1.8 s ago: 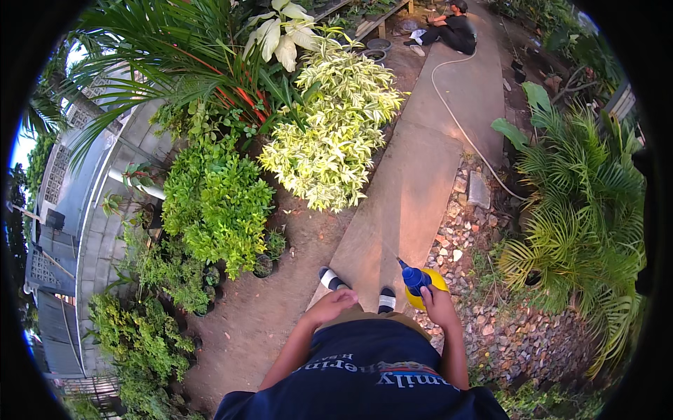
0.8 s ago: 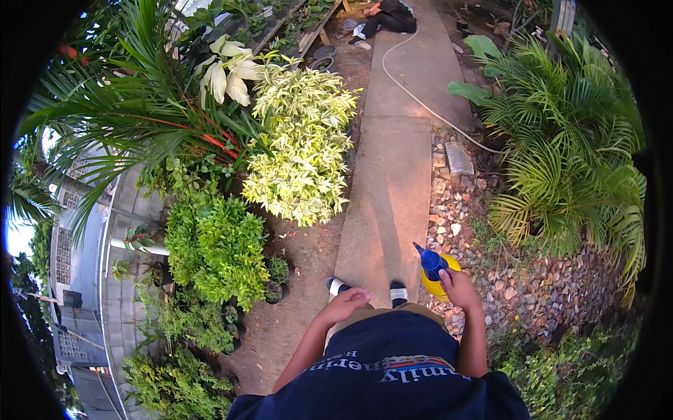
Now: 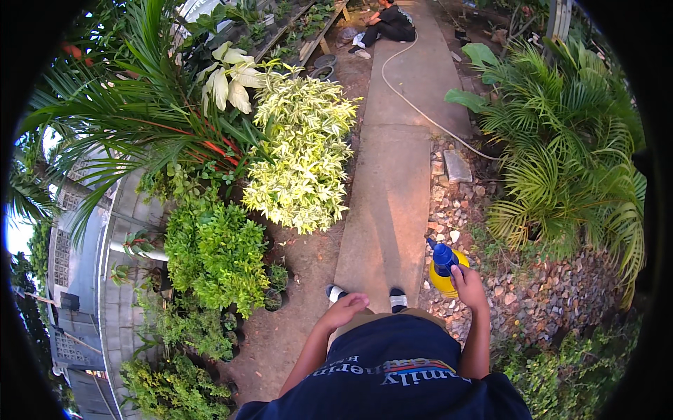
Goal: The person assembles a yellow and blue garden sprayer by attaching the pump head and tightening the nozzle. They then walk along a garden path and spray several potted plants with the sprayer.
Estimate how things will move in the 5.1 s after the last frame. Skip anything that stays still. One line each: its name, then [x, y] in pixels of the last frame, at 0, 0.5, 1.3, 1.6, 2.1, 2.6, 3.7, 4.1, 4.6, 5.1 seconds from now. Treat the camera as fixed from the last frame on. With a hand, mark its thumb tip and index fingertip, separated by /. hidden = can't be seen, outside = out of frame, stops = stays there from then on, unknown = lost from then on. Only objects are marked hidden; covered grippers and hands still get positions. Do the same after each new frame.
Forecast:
yellow and blue garden sprayer: [447, 268] [445, 271] [442, 276] [441, 280] [435, 285] [418, 286] [301, 238] [279, 223] [309, 179] [360, 156]
left hand: [367, 302]/[368, 300] [368, 302]/[369, 300] [373, 302]/[374, 299] [371, 301]/[372, 299] [368, 301]/[369, 300] [362, 303]/[363, 302] [274, 265]/[280, 265] [253, 254]/[259, 255] [276, 221]/[281, 223] [317, 183]/[321, 189]
right hand: [454, 266]/[453, 280] [452, 270]/[451, 282] [447, 275]/[449, 286] [444, 280]/[447, 291] [437, 284]/[441, 293] [417, 285]/[423, 293] [303, 227]/[314, 238] [283, 210]/[291, 222] [310, 174]/[319, 185] [361, 150]/[371, 160]

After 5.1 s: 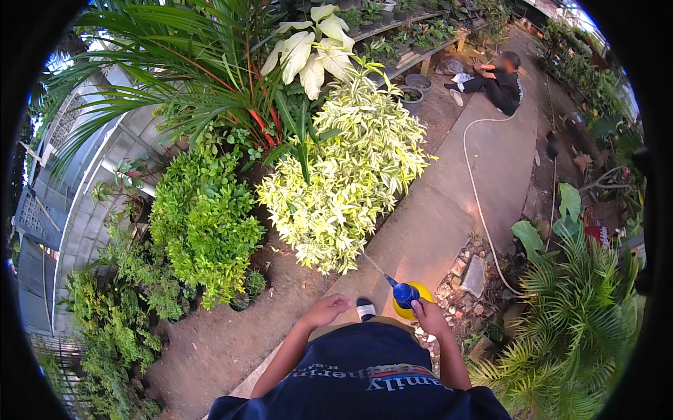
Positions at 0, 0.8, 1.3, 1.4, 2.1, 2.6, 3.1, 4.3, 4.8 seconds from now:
yellow and blue garden sprayer: [410, 298] [403, 290] [311, 293] [290, 300] [225, 320] [209, 331] [206, 329] [186, 355] [173, 359]
left hand: [349, 304]/[349, 302] [344, 327]/[334, 326] [301, 339]/[309, 346] [295, 341]/[303, 347] [225, 343]/[231, 326] [213, 323]/[210, 308] [206, 324]/[199, 314] [213, 345]/[208, 333] [218, 350]/[206, 327]
right hand: [416, 297]/[417, 309] [407, 289]/[408, 301] [316, 294]/[327, 299] [296, 298]/[307, 304] [227, 319]/[240, 325] [214, 340]/[220, 344] [213, 345]/[218, 345] [149, 353]/[159, 351] [112, 350]/[127, 355]

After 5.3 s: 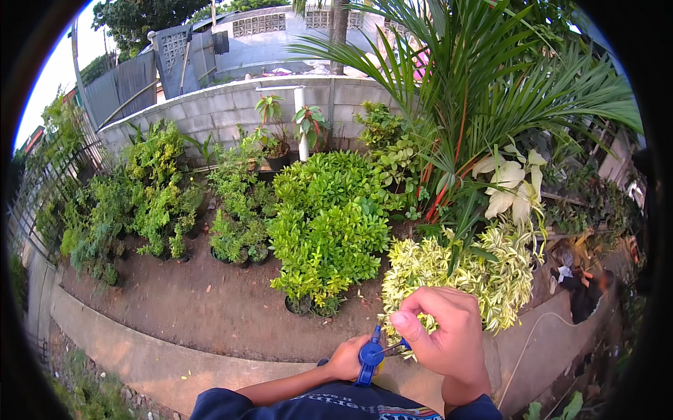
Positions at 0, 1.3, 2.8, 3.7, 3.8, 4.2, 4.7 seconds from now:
yellow and blue garden sprayer: [370, 355] [363, 363] [354, 354] [357, 355] [352, 356] [349, 357] [346, 366]
left hand: [379, 369]/[378, 342] [370, 370]/[367, 348] [365, 361]/[369, 342] [370, 366]/[373, 343] [367, 366]/[369, 343] [360, 364]/[360, 343] [360, 372]/[359, 352]
right hand: [384, 318]/[409, 316] [399, 376]/[394, 343] [357, 331]/[350, 340] [333, 355]/[346, 314] [328, 356]/[344, 311] [330, 353]/[345, 309] [358, 353]/[367, 343]

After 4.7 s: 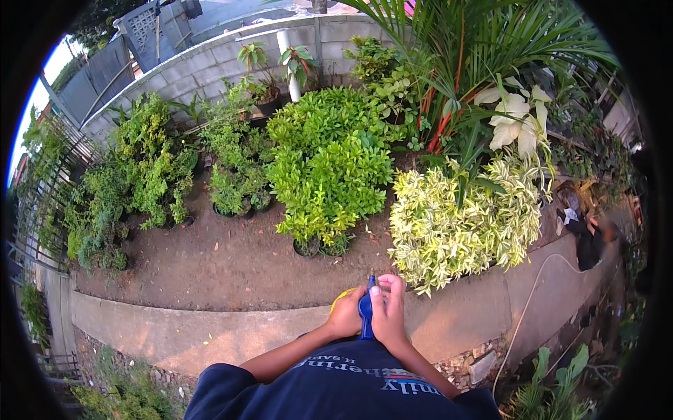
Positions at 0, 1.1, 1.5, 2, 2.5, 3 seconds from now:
yellow and blue garden sprayer: [361, 307] [390, 401] [354, 408] [313, 408] [350, 400] [397, 397]
left hand: [376, 313]/[372, 289] [340, 408]/[335, 393] [314, 406]/[316, 393] [288, 398]/[290, 385] [342, 412]/[344, 381] [388, 407]/[398, 382]
right hand: [372, 290]/[381, 280] [393, 402]/[391, 412] [356, 409]/[354, 418] [329, 415]/[320, 417] [351, 411]/[344, 412] [387, 418]/[389, 414]

